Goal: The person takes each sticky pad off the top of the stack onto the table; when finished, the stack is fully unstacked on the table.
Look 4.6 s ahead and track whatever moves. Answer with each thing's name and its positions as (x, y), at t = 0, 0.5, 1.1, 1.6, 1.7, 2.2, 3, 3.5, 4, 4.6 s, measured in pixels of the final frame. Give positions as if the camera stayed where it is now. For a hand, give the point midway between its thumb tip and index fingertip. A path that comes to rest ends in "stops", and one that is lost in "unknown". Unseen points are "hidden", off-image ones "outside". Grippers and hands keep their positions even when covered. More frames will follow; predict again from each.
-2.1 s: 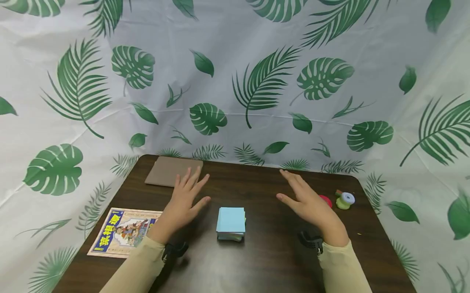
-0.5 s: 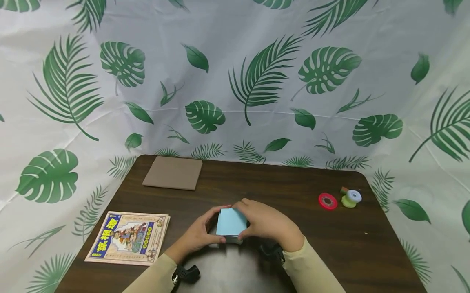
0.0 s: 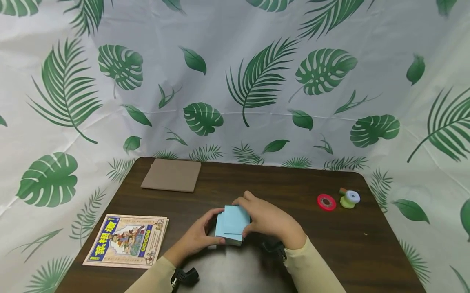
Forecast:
blue sticky pad: (236, 220) (239, 213) (246, 189) (252, 184) (252, 184) (246, 186) (237, 186) stops
right hand: (239, 221) (242, 211) (251, 186) (259, 181) (259, 184) (253, 186) (245, 192) (248, 189) (252, 196) (238, 224)

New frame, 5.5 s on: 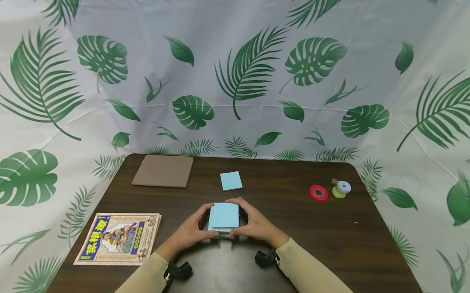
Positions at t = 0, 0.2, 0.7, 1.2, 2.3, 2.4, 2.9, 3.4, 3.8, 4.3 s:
blue sticky pad: (225, 215) (226, 213) (232, 207) (239, 196) (257, 180) (256, 180) (248, 181) stops
right hand: (229, 217) (231, 214) (234, 212) (241, 202) (258, 179) (258, 179) (252, 183) stops

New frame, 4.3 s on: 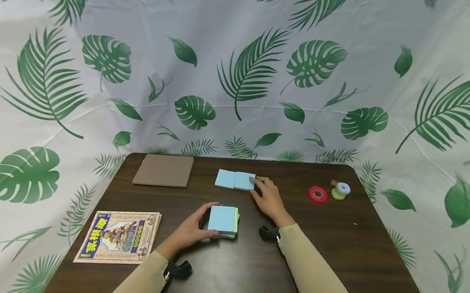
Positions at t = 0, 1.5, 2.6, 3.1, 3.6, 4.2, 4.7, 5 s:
blue sticky pad: (222, 218) (222, 218) (223, 217) (227, 210) (234, 201) (248, 186) (262, 178) (269, 177)
right hand: (252, 184) (231, 217) (230, 216) (234, 209) (241, 199) (254, 189) (267, 183) (275, 181)

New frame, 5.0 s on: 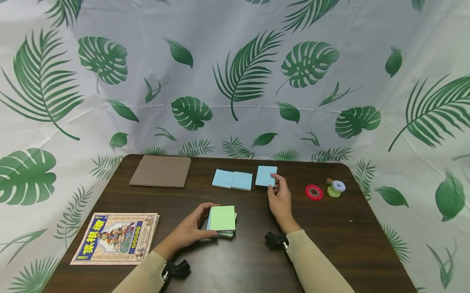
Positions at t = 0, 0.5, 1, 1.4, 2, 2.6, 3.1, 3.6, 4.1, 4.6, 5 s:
blue sticky pad: (266, 176) (264, 178) (250, 178) stops
right hand: (271, 180) (269, 181) (256, 186) (254, 188) (255, 186) (248, 192) (239, 203) (233, 211) (230, 215) (230, 216) (232, 212)

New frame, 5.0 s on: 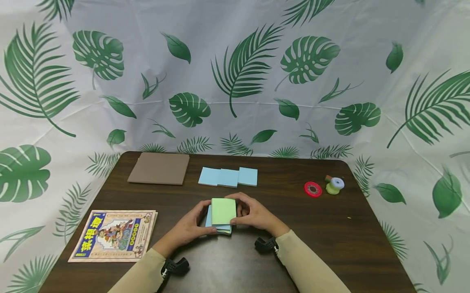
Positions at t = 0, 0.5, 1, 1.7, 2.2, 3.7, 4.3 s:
green sticky pad: (223, 211) (230, 200) (238, 189) (267, 174) stops
right hand: (231, 209) (237, 198) (247, 189) (273, 176) (266, 182) (235, 204) (226, 217)

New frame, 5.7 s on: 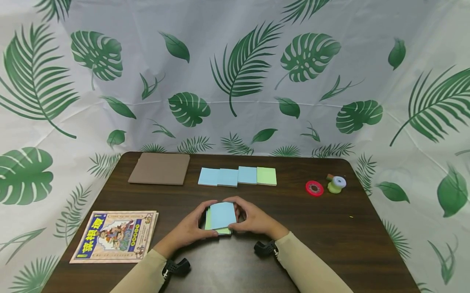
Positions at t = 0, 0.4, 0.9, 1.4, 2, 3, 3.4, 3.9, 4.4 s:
blue sticky pad: (222, 215) (224, 211) (229, 197) (228, 196) (226, 193) stops
green sticky pad: (209, 224) (209, 224) (209, 224) (209, 224) (209, 224) (209, 224) (209, 224) (209, 224) (220, 217)
right hand: (228, 214) (230, 207) (237, 199) (236, 195) (234, 200) (233, 201) (228, 213) (226, 219) (230, 215)

